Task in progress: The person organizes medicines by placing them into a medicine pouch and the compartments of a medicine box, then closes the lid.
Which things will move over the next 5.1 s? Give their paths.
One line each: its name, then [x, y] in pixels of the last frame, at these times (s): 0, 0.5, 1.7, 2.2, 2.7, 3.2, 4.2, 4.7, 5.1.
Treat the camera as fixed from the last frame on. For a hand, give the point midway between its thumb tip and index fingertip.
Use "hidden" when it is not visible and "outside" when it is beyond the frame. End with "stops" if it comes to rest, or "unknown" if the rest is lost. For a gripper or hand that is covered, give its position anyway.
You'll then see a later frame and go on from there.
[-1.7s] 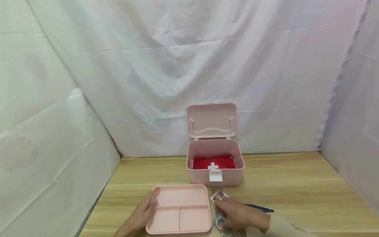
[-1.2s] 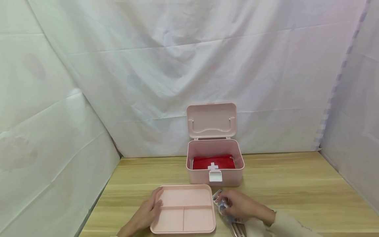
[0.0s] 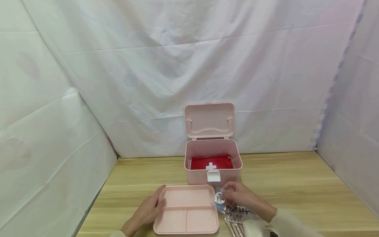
tape roll in clear wrapper: [220, 199] [208, 202] [191, 195] stops
right hand: [221, 197] [209, 200] [193, 195] [194, 197] [198, 199] [216, 205] [231, 198] [227, 200] [227, 200]

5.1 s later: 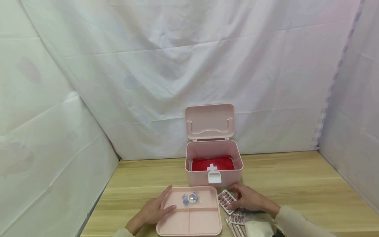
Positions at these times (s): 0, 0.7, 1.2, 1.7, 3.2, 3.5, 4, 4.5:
capsule blister pack: [228, 201] [228, 200] [231, 197] [228, 202] [182, 215] [179, 221] [178, 222] [177, 224]
right hand: [228, 201] [228, 199] [231, 194] [228, 198] [182, 213] [177, 219] [174, 222] [173, 223]

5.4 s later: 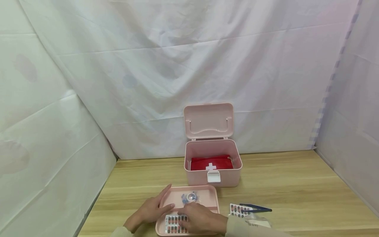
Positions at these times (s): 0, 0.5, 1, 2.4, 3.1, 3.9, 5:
capsule blister pack: [239, 211] [239, 211] [239, 211] [239, 211] [242, 212] [240, 204] [235, 194]
right hand: [176, 225] [181, 223] [194, 211] [238, 207] [238, 212] [235, 201] [232, 188]

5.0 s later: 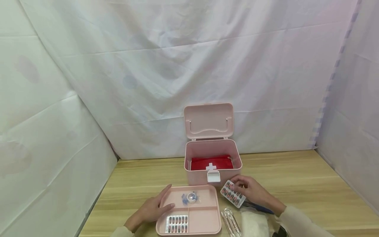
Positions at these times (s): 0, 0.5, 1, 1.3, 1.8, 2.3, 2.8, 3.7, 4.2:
capsule blister pack: [233, 194] [230, 198] [216, 210] [209, 213] [197, 213] [186, 214] [179, 220] [176, 223] [176, 224]
right hand: [231, 188] [226, 192] [210, 203] [203, 206] [190, 206] [179, 210] [170, 216] [167, 223] [168, 223]

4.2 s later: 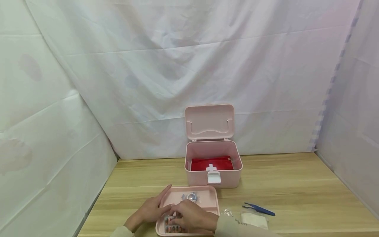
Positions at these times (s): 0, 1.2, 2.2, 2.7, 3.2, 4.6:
packet of cotton swabs: [227, 213] [227, 213] [227, 213] [234, 220] [234, 218] [233, 211]
right hand: [168, 223] [195, 208] [223, 210] [224, 216] [225, 214] [228, 203]

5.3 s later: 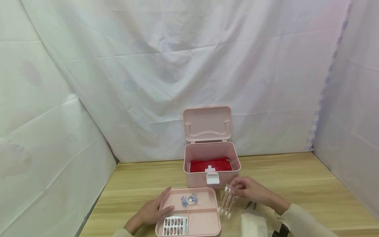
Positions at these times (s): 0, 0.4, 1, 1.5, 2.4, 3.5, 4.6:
packet of cotton swabs: [227, 201] [213, 207] [198, 205] [195, 197] [192, 200] stops
blue plastic tweezers: [253, 204] [253, 204] [253, 204] [253, 204] [253, 204] [253, 204] [254, 197]
right hand: [231, 194] [219, 201] [204, 199] [203, 194] [202, 201] [217, 196] [250, 199]

